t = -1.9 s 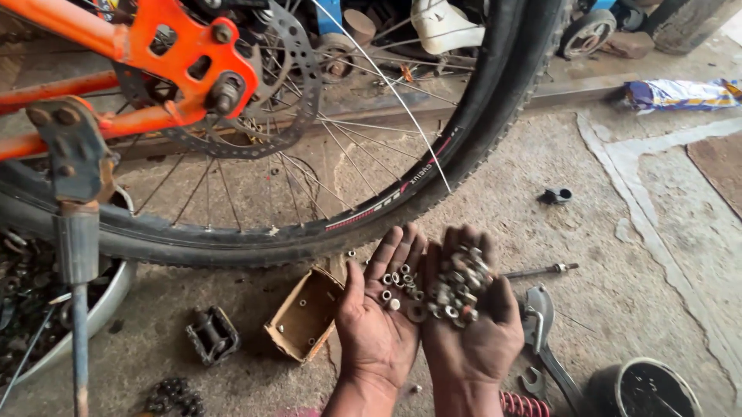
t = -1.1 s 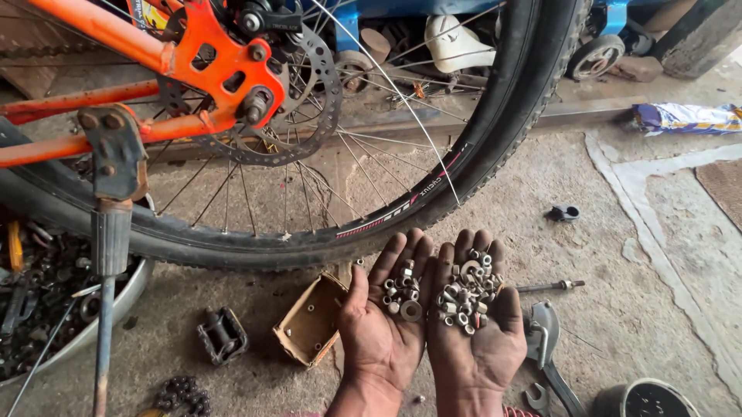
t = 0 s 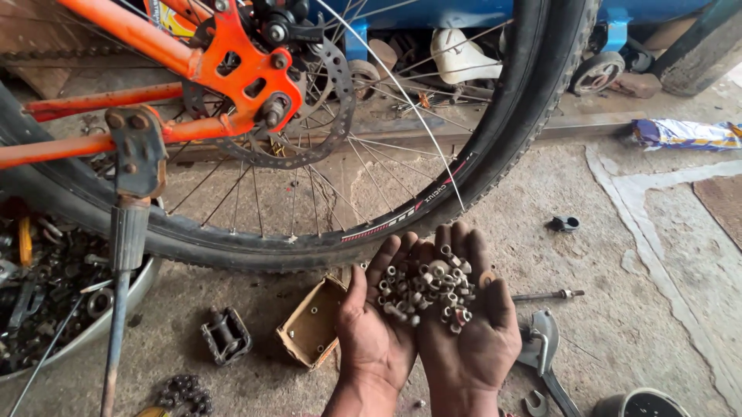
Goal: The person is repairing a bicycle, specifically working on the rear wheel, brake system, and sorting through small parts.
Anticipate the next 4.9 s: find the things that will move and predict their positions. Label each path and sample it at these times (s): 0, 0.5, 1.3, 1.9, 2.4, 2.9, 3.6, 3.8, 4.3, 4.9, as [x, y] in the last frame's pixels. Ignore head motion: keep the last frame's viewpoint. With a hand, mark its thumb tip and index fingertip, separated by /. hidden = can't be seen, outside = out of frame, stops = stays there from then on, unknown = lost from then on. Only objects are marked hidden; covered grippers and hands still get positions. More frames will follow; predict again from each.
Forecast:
handful of metal nuts and washers: [425, 288] [431, 293] [427, 292] [387, 296] [406, 287] [394, 280] [397, 280] [398, 280] [387, 281] [384, 282]
left hand: [351, 260]/[397, 235] [341, 264]/[398, 234] [344, 263]/[397, 232] [311, 288]/[342, 277] [305, 285]/[326, 280] [318, 249]/[362, 223] [311, 248]/[362, 215] [312, 248]/[363, 214] [323, 253]/[371, 219] [319, 252]/[369, 217]
right hand: [505, 278]/[472, 230] [504, 285]/[491, 236] [502, 286]/[493, 236] [442, 273]/[426, 227] [448, 268]/[423, 224] [460, 259]/[425, 211] [471, 263]/[448, 210] [475, 263]/[447, 208] [457, 252]/[424, 203] [477, 261]/[448, 208]

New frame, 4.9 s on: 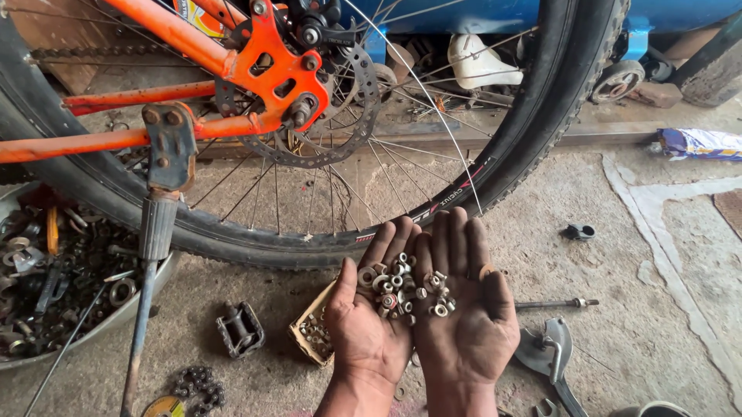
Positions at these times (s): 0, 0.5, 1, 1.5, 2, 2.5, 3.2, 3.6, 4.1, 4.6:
small cardboard box: [315, 327] [315, 327] [315, 327] [339, 311] [353, 302] [314, 305] [331, 313] [324, 322] stops
handful of metal nuts and washers: [403, 287] [406, 289] [369, 304] [336, 320] hidden hidden hidden [321, 329] stops
left hand: [342, 255]/[392, 223] [341, 256]/[391, 224] [343, 272]/[382, 248] [314, 285]/[327, 285] [377, 332]/[334, 262] [331, 320]/[291, 266] [357, 325]/[316, 280] [400, 310]/[390, 276] [408, 323]/[414, 296] [395, 339]/[402, 322]
right hand: [500, 271]/[472, 217] [499, 275]/[477, 221] [394, 281]/[372, 250] [354, 308]/[345, 277] [494, 349]/[498, 328] outside/[355, 411] [439, 354]/[465, 336] [393, 364]/[453, 323] [492, 327]/[499, 310] [449, 350]/[448, 311]

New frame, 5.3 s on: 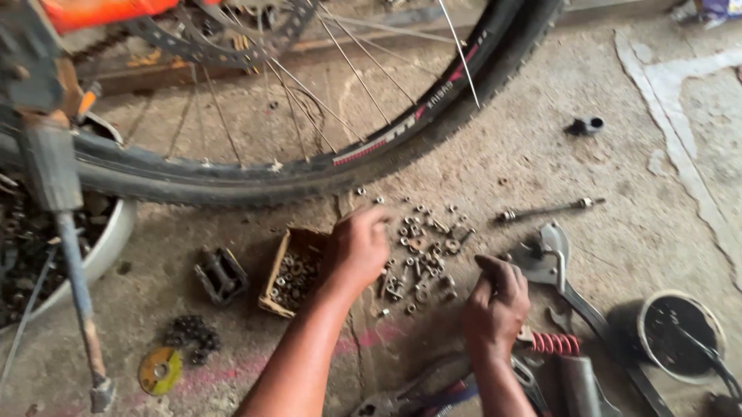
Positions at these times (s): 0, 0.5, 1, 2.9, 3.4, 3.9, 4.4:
pile of loose nuts and bolts: [424, 255] [424, 255] [409, 232] [393, 239] [378, 236] hidden hidden
right hand: [495, 273]/[486, 256] [507, 213]/[506, 196] [402, 272]/[412, 234] [363, 268]/[433, 213] [371, 264]/[381, 184] [391, 262]/[377, 220] [396, 259]/[382, 221]

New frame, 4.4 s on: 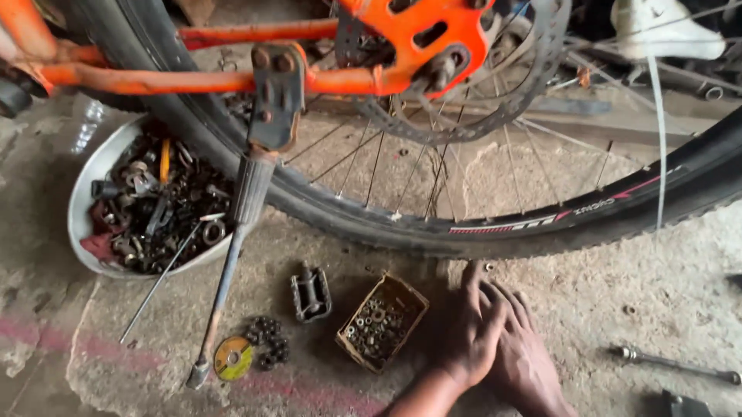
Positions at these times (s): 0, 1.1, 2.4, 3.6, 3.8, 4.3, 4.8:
small cardboard box: [381, 322] [380, 317] [392, 310] [370, 316] [370, 311] [378, 317] [378, 317]
pile of loose nuts and bolts: hidden [497, 338] [497, 338] [497, 338] [497, 338] [483, 338] [469, 339]
left hand: [513, 319]/[488, 271] [341, 282]/[357, 283] [402, 384]/[403, 353] [340, 293]/[341, 288] [358, 299]/[360, 285] [468, 314]/[470, 308] [464, 313]/[459, 318]
right hand: [483, 336]/[481, 292] [403, 306]/[408, 292] [427, 325]/[473, 261] [396, 299]/[398, 293] [404, 305]/[404, 286] [472, 342]/[507, 310] [483, 350]/[475, 339]

